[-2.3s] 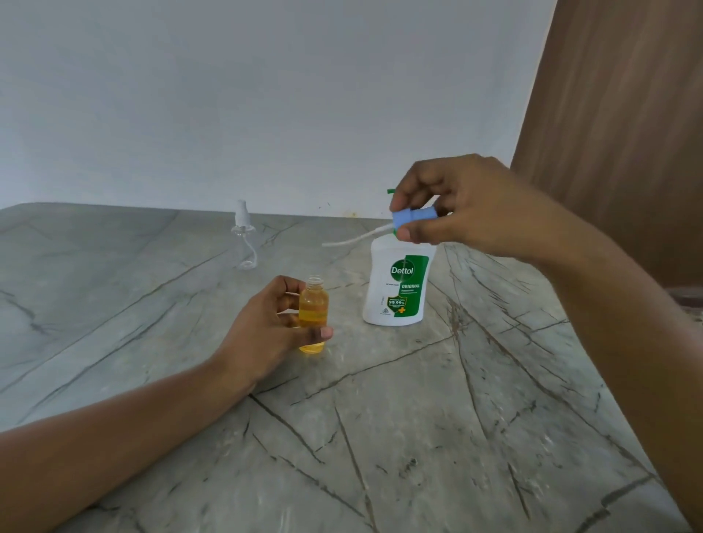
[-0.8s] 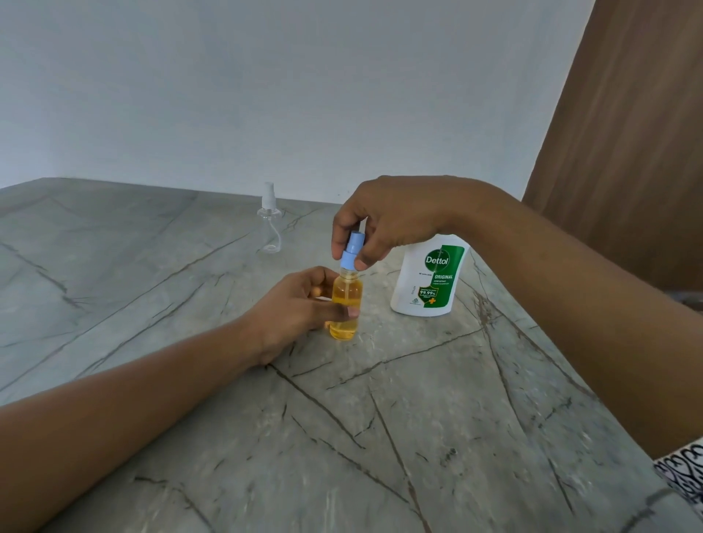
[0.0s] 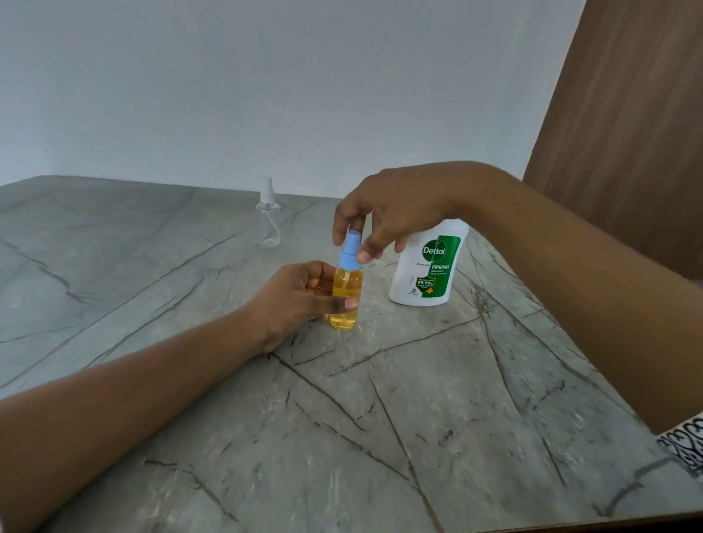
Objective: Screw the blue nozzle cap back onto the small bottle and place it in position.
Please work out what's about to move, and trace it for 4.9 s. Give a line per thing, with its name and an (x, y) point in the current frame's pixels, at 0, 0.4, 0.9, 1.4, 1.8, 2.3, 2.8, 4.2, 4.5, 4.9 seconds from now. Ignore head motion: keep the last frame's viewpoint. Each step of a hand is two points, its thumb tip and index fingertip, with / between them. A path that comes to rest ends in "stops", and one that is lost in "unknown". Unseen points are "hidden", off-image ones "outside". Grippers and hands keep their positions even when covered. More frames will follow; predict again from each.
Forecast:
blue spray nozzle cap: (350, 251) (351, 259) (348, 246) (351, 250) (350, 251) (343, 251) (328, 210) (331, 203) stops
small bottle of yellow liquid: (346, 298) (347, 299) (345, 297) (346, 299) (345, 300) (340, 295) (326, 247) (329, 237) stops
small clear bottle: (269, 224) (269, 224) (269, 224) (269, 224) (269, 224) (269, 224) (269, 224) (269, 233) (294, 281) (375, 305)
white spray nozzle cap: (267, 190) (267, 190) (267, 190) (267, 190) (267, 190) (267, 190) (267, 190) (270, 199) (298, 236) (379, 259)
left hand: (357, 306)/(355, 283) (358, 307)/(353, 285) (355, 304)/(350, 283) (357, 307)/(351, 287) (358, 308)/(350, 285) (291, 301)/(279, 262) (279, 287)/(264, 260) (242, 272)/(226, 253) (253, 279)/(237, 262) (375, 286)/(377, 272)
right hand: (355, 255)/(339, 243) (311, 246)/(376, 250) (319, 261)/(353, 263) (331, 274)/(348, 264) (324, 269)/(344, 264) (326, 314)/(338, 285) (313, 258)/(330, 242) (253, 242)/(276, 230) (277, 296)/(298, 274) (350, 327)/(366, 294)

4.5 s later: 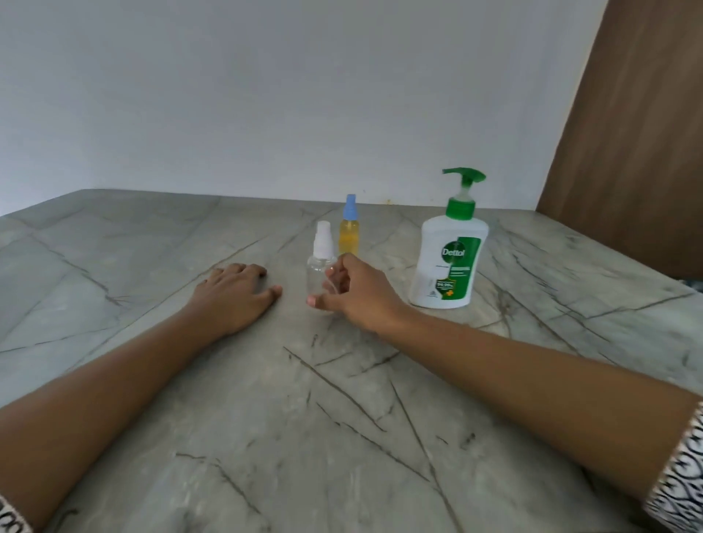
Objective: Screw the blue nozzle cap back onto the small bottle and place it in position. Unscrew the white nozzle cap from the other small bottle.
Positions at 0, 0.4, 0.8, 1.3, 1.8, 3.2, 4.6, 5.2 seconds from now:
small clear bottle: (321, 284) (409, 310) (424, 318) (422, 316) (420, 314) stops
white spray nozzle cap: (324, 240) (407, 262) (422, 266) (421, 264) (421, 264) (418, 264) (416, 264) (460, 204)
left hand: (280, 282)/(264, 266) (402, 289)/(404, 275) (424, 314)/(413, 282) (422, 311)/(421, 280) (422, 315)/(420, 279) (420, 314)/(417, 278) (422, 315)/(416, 279) (423, 316)/(407, 274)
right hand: (304, 298)/(324, 277) (376, 330)/(392, 297) (408, 296)/(415, 259) (391, 279)/(412, 268) (391, 287)/(417, 255) (407, 287)/(400, 261) (400, 288)/(394, 256) (436, 230)/(442, 191)

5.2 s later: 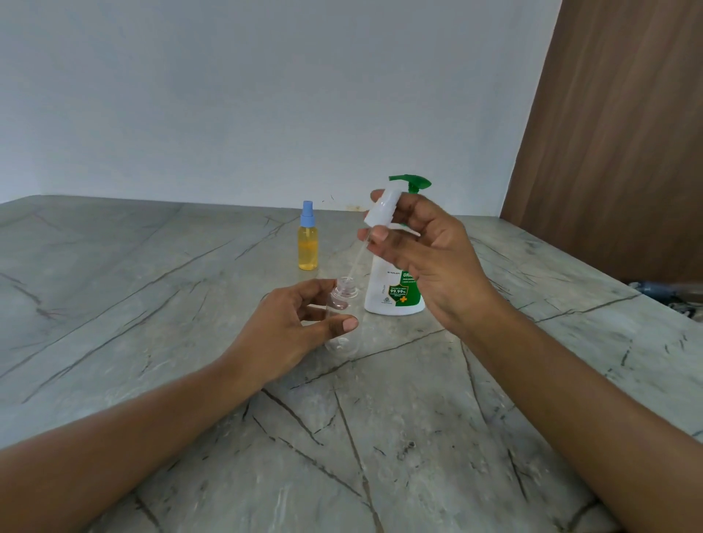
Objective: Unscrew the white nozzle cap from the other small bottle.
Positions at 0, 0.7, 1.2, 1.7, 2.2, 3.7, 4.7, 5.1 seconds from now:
small clear bottle: (343, 316) (343, 315) (348, 316) (349, 313) (347, 314) (349, 313) (334, 283) (344, 265)
white spray nozzle cap: (383, 209) (545, 284) (525, 303) (524, 301) (524, 298) (504, 285) (512, 288) (512, 288)
left hand: (358, 322)/(350, 280) (354, 325)/(354, 289) (366, 325)/(356, 291) (368, 323)/(355, 290) (366, 326)/(354, 289) (365, 325)/(357, 291) (356, 293)/(344, 264) (367, 272)/(344, 245)
right hand: (368, 235)/(373, 196) (514, 279)/(509, 270) (494, 310)/(489, 290) (497, 313)/(486, 286) (502, 311)/(493, 280) (480, 282)/(487, 293) (508, 243)/(492, 242) (402, 252)/(400, 217)

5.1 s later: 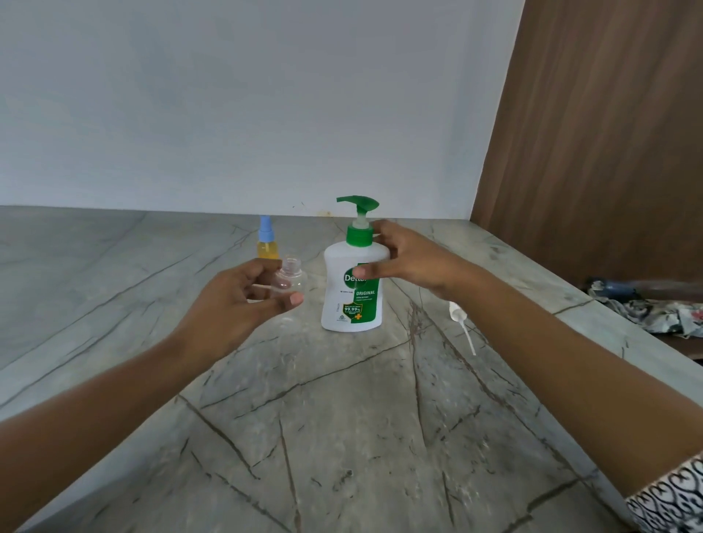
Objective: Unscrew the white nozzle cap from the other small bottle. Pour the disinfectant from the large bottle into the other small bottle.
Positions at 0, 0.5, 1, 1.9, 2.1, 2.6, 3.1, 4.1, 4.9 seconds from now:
small clear bottle: (290, 289) (299, 284) (299, 289) (298, 296) (301, 299) (301, 299) (297, 283) (311, 243) (316, 253)
white spray nozzle cap: (457, 312) hidden hidden (423, 296) (425, 295) (419, 302) (431, 306) hidden hidden
Dettol pump bottle: (355, 282) (362, 304) (367, 316) (367, 316) (367, 316) (367, 316) (367, 316) (363, 312) (360, 313)
left hand: (310, 298)/(293, 266) (318, 292)/(301, 258) (316, 298)/(302, 263) (316, 302)/(305, 270) (318, 303)/(307, 272) (320, 306)/(306, 273) (319, 294)/(309, 255) (341, 257)/(330, 209) (349, 264)/(330, 219)
right hand: (351, 273)/(354, 234) (356, 296)/(348, 264) (496, 312)/(514, 306) (425, 309)/(420, 287) (420, 311)/(414, 282) (419, 314)/(408, 279) (400, 226)/(394, 195) (381, 240)/(363, 212) (384, 248)/(363, 222)

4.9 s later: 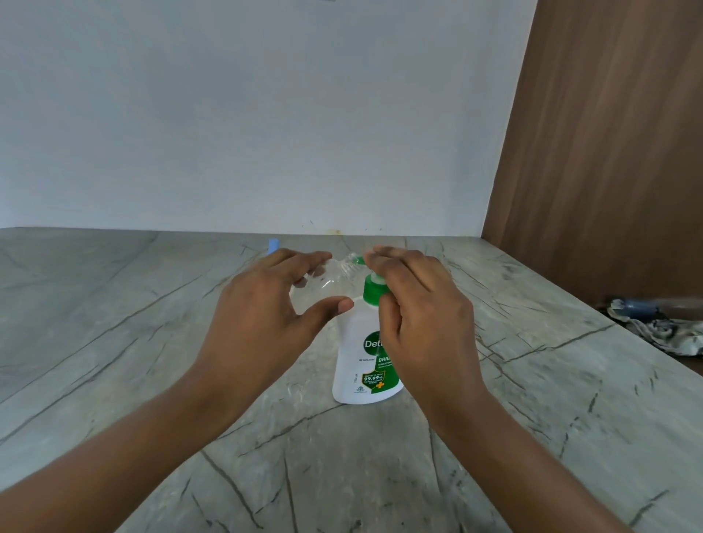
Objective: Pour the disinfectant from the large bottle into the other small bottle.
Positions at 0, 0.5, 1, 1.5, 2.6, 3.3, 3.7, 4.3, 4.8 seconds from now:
left hand: (356, 298)/(337, 250) (355, 292)/(335, 250) (355, 288)/(334, 243) (360, 296)/(335, 260) (345, 297)/(335, 258) (347, 287)/(333, 246) (346, 294)/(332, 255) (352, 285)/(333, 246) (347, 293)/(333, 253)
right hand: (393, 281)/(371, 253) (384, 276)/(371, 252) (382, 277)/(370, 248) (347, 296)/(369, 257) (354, 292)/(368, 259) (357, 279)/(372, 244) (354, 291)/(368, 255) stops

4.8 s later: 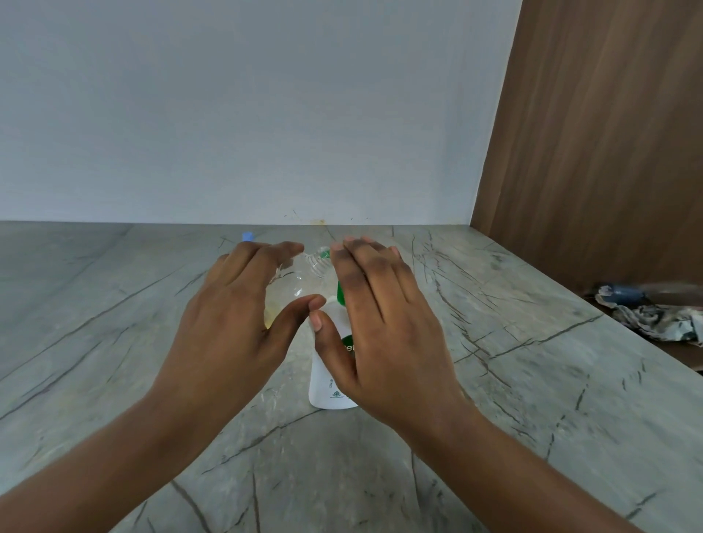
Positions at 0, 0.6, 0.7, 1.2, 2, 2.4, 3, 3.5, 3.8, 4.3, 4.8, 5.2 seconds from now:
right hand: (322, 298)/(343, 248) (323, 292)/(342, 247) (322, 289)/(343, 243) (323, 293)/(342, 250) (331, 295)/(346, 242) (326, 294)/(345, 250) (324, 306)/(344, 256) (328, 290)/(345, 242) (331, 308)/(343, 256) (327, 306)/(341, 256) (335, 291)/(347, 244) (330, 306)/(340, 264)

